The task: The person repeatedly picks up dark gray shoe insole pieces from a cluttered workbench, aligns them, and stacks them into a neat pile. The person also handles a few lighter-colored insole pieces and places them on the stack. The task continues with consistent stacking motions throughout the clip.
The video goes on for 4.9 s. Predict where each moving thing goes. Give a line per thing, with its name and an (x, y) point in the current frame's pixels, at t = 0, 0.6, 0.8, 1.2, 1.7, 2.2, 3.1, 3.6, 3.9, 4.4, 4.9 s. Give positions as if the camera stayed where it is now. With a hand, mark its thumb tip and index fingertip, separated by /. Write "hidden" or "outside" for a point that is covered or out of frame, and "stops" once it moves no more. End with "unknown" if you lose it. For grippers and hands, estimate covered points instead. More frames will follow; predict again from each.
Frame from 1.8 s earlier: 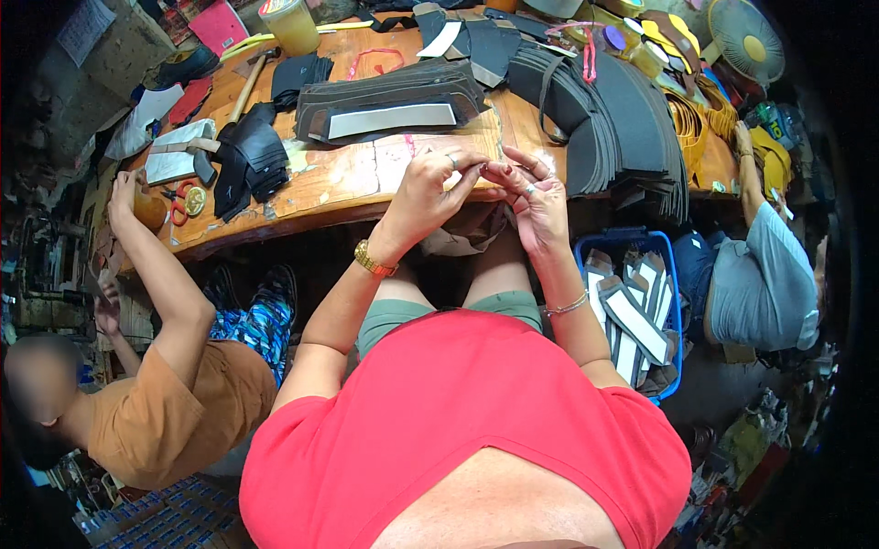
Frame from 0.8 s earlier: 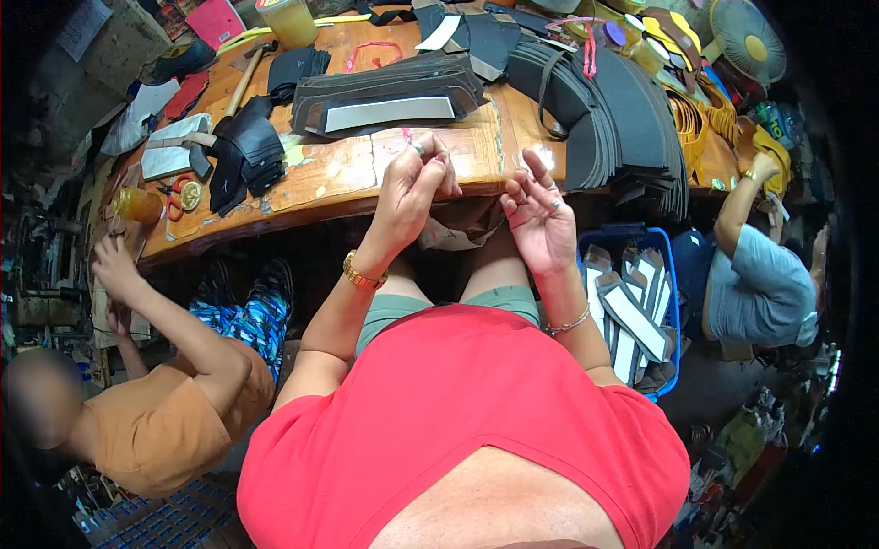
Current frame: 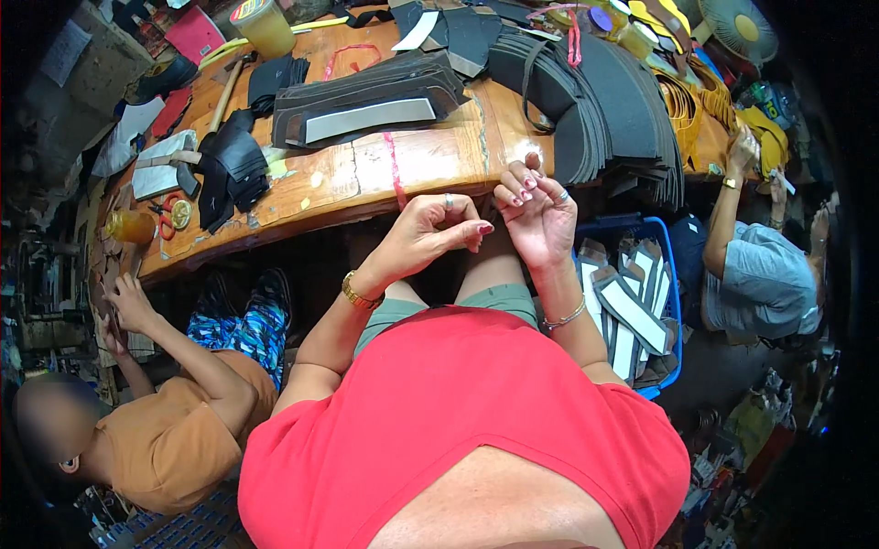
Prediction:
bunch of dark gray curved leather pieces: (635, 107) (635, 107) (635, 101) (629, 98) (643, 58) (409, 94) (390, 147) (414, 168) (401, 203) (411, 196) (411, 195)
dark gray curved leather piece: hidden hidden hidden hidden hidden hidden hidden hidden (477, 203) (497, 215) (505, 220)
left hand: (486, 225)/(477, 240) (455, 180)/(459, 199) (420, 148)/(444, 155) (415, 147)/(444, 146) (418, 155)/(445, 156) (437, 116)/(466, 102) (380, 176)/(425, 160) (390, 171)/(432, 156) (354, 165)/(427, 160) (370, 165)/(430, 154) (371, 166)/(434, 157)
right hand: (541, 177)/(531, 155) (612, 90)/(627, 80) (620, 88)/(646, 84) (613, 85)/(634, 75) (649, 65)/(664, 58) (518, 161)/(496, 134) (425, 209)/(433, 154) (441, 208)/(455, 143) (518, 137)/(540, 79) (456, 169)/(451, 157) (482, 257)/(499, 221)

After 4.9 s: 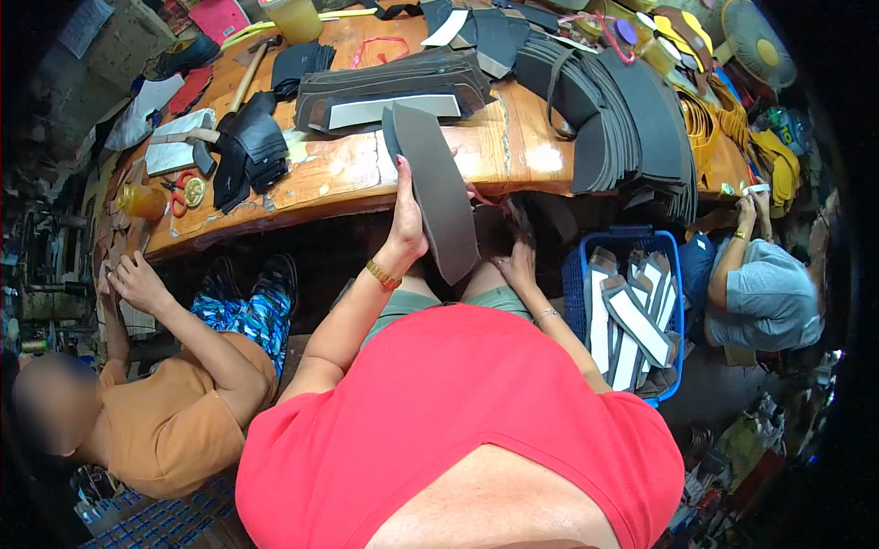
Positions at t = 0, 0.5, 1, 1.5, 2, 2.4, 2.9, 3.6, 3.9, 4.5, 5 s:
bunch of dark gray curved leather pieces: (434, 189) (400, 185) (469, 201) (458, 213) (451, 229) (444, 211) (432, 214) (459, 156) (467, 145) (471, 126) (472, 131)
left hand: (393, 158)/(454, 155) (354, 147)/(428, 150) (447, 160)/(488, 174) (468, 208)/(480, 186) (417, 175)/(460, 173) (411, 165)/(458, 169) (397, 165)/(473, 179) (452, 184)/(469, 177) (474, 193)/(485, 173) (443, 183)/(441, 137) (469, 176)/(443, 126)
right hand: (492, 257)/(512, 223) (557, 232)/(543, 219) (471, 159)/(448, 127) (505, 194)/(478, 143) (480, 221)/(427, 183) (496, 194)/(470, 177) (495, 160)/(486, 155) (502, 175)/(505, 156) (493, 172)/(497, 152) (527, 159)/(538, 131) (480, 185)/(484, 155)

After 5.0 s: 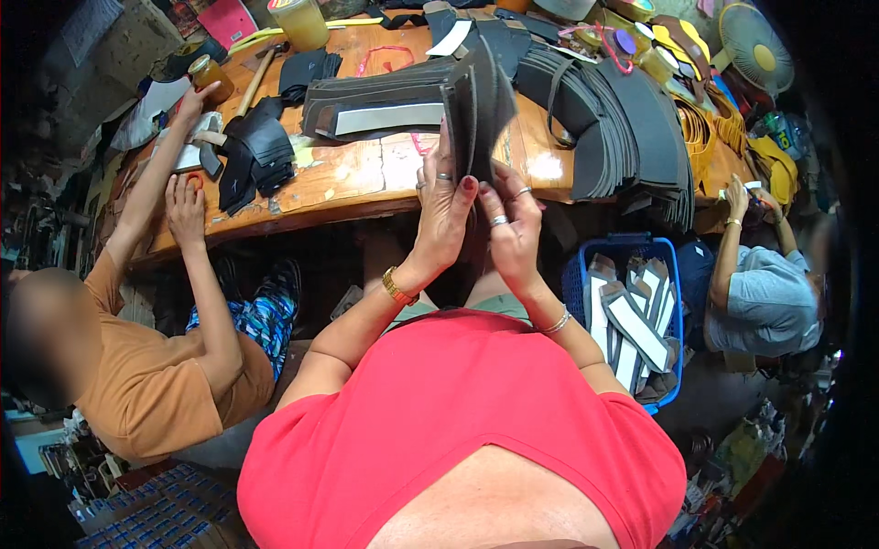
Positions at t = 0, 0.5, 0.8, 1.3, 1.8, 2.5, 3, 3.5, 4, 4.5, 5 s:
bunch of dark gray curved leather pieces: (475, 137) (481, 149) (482, 163) (516, 172) (462, 181) (474, 234) (526, 172) (606, 159) (578, 154) (482, 140) (520, 132)
fanned stack of dark leather pieces: (385, 103) (385, 103) (385, 103) (385, 103) (385, 103) (385, 103) (394, 99) (387, 83) (383, 77) stops
dark gray curved leather piece: hidden hidden hidden hidden hidden hidden hidden hidden hidden (470, 140) (509, 127)
left hand: (472, 180)/(448, 132) (469, 173)/(444, 137) (457, 174)/(453, 156) (303, 156)/(322, 133) (382, 149)/(353, 133) (383, 194)/(318, 164) (424, 126)/(440, 93) (418, 104)/(433, 74) (416, 100)/(419, 66) (449, 154)/(453, 131) (469, 129)/(470, 110)
right hand: (483, 190)/(486, 161) (501, 186)/(501, 164) (500, 177)/(504, 161) (544, 166)/(550, 150) (530, 198)/(510, 187) (495, 241)/(495, 225) (542, 178)/(545, 156) (621, 172)/(627, 153) (588, 176)/(586, 148) (515, 121)/(517, 105) (548, 121)/(560, 111)

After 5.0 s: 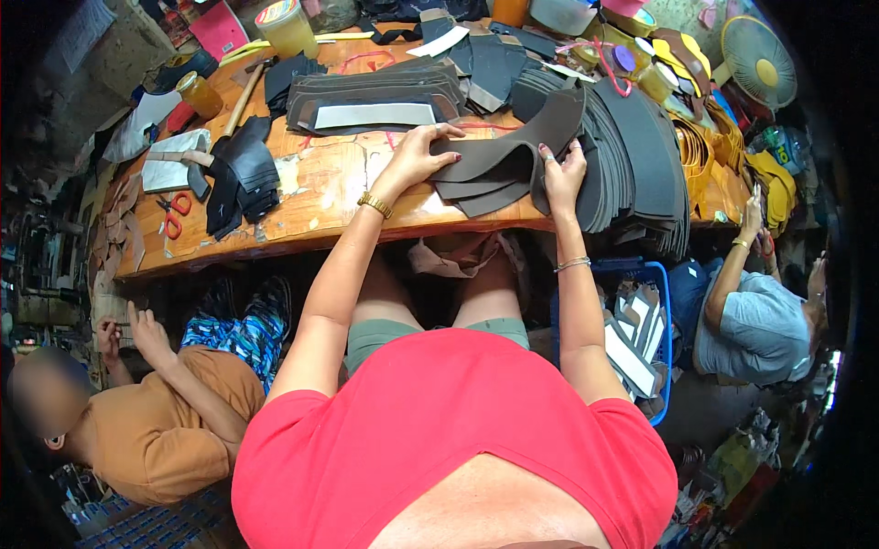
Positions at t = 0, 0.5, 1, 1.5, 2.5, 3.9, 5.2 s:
bunch of dark gray curved leather pieces: (511, 162) (540, 152) (508, 163) stops
dark gray curved leather piece: (501, 151) (477, 174) (419, 176) (381, 129) hidden hidden hidden
dark gray curved leather piece: hidden hidden hidden (497, 160) (497, 160) (495, 157) (391, 138)
black insole piece with white strip: hidden hidden (491, 86) (511, 56) (401, 130) (401, 130) hidden
black insole piece with white strip: hidden hidden hidden hidden (441, 40) (403, 65) (304, 124)
left hand: (460, 155)/(461, 134) (412, 180)/(417, 155) (360, 171)/(364, 155) (316, 123)/(321, 112) (445, 53)/(437, 40) (363, 79)/(370, 53) (246, 158)/(249, 146)
right hand: (542, 144)/(555, 134) (561, 121)/(582, 143) (482, 109)/(488, 81) (514, 66)/(512, 62) (478, 129)/(479, 107) (521, 154)/(506, 132) (416, 121)/(408, 106)

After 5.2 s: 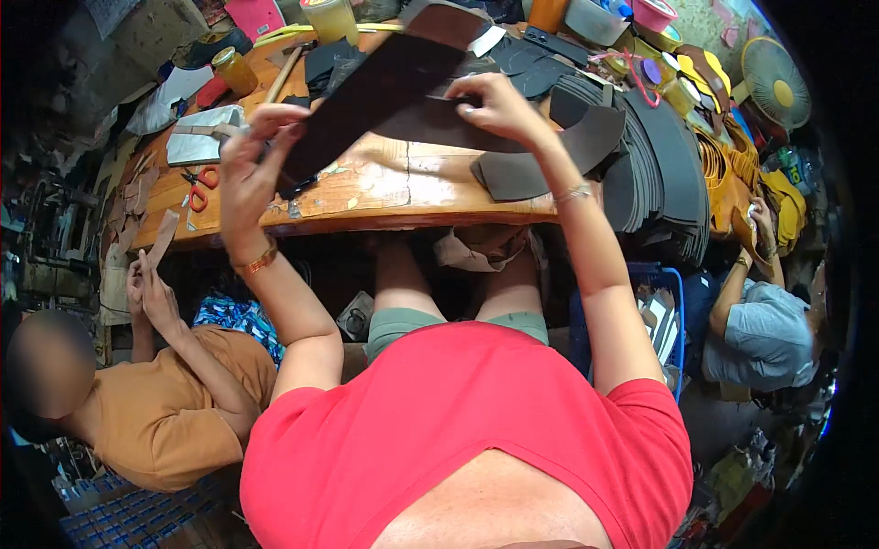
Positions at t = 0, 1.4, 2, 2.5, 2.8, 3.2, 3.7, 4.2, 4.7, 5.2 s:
dark gray curved leather piece: hidden (543, 160) (548, 159) (548, 162) (556, 153) (454, 121) (421, 106) hidden hidden hidden
black insole piece with white strip: (374, 93) (451, 120) stops
black insole piece with white strip: hidden (490, 37) (486, 44) (521, 39) (504, 11) (391, 19) (416, 125) (440, 127) (441, 123) (434, 126)
black insole piece with tan ends: hidden hidden hidden hidden hidden hidden (536, 78) (531, 84) (534, 66) (603, 56)
left hand: (297, 126)/(302, 115) (496, 60)/(494, 48) (525, 71)/(504, 43) (520, 26)/(513, 29) (496, 4)/(505, 4) (354, 17)/outside (365, 124)/(376, 115) (434, 139)/(430, 94) (437, 140)/(428, 88) (431, 139)/(432, 98)
right hand: (460, 111)/(451, 96) (535, 172)/(529, 136) (532, 165)/(534, 136) (532, 164)/(536, 154) (543, 152)/(544, 143) (462, 105)/(457, 95) (445, 96)/(443, 84) (537, 99)/(515, 70) (551, 60)/(544, 49) (634, 73)/(645, 65)

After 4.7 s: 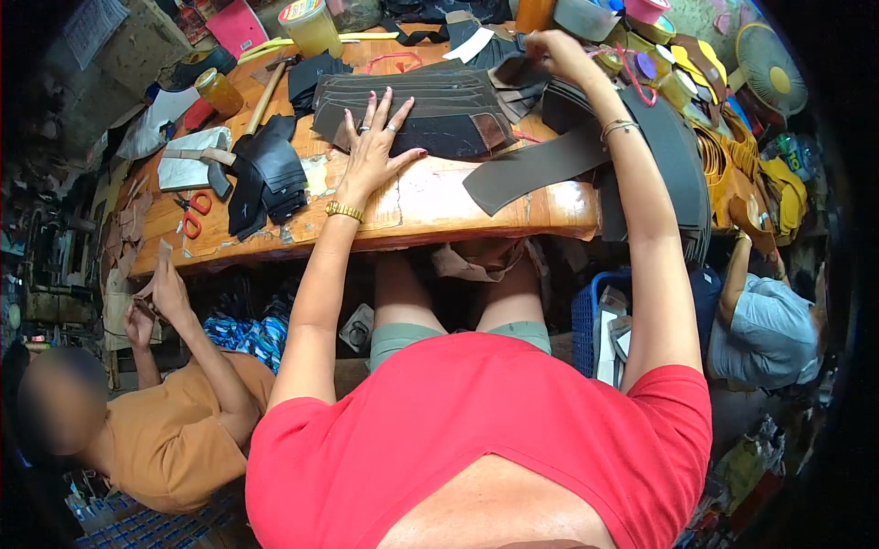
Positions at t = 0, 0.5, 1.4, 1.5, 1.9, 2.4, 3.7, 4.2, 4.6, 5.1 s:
black insole piece with white strip: (438, 134) (438, 134) (438, 134) (438, 134) (438, 134) (438, 134) (438, 134) (438, 134) (434, 135) (357, 102)
black insole piece with white strip: (429, 136) (421, 140) (421, 154) (419, 149) (419, 156) (406, 152) (420, 147) (418, 159) (415, 162) (423, 160)
black insole piece with tan ends: (522, 69) (592, 60) (589, 207) (566, 204) (524, 211) (525, 220) (527, 220) (494, 204) stops
left hand: (426, 154)/(413, 101) (419, 153)/(418, 112) (412, 158)/(413, 146) (410, 155)/(413, 141) (408, 162)/(412, 152) (367, 157)/(380, 142) (411, 149)/(419, 116) (422, 166)/(428, 146) (424, 131)/(420, 115) (348, 80)/(335, 84)
right hand: (539, 61)/(531, 50) (626, 75)/(638, 66) (583, 163)/(565, 165) (561, 173)/(546, 179) (521, 187)/(508, 184) (520, 195)/(505, 183) (519, 182)/(518, 172) (453, 169)/(442, 146) (453, 168)/(443, 157) (451, 171)/(445, 159)

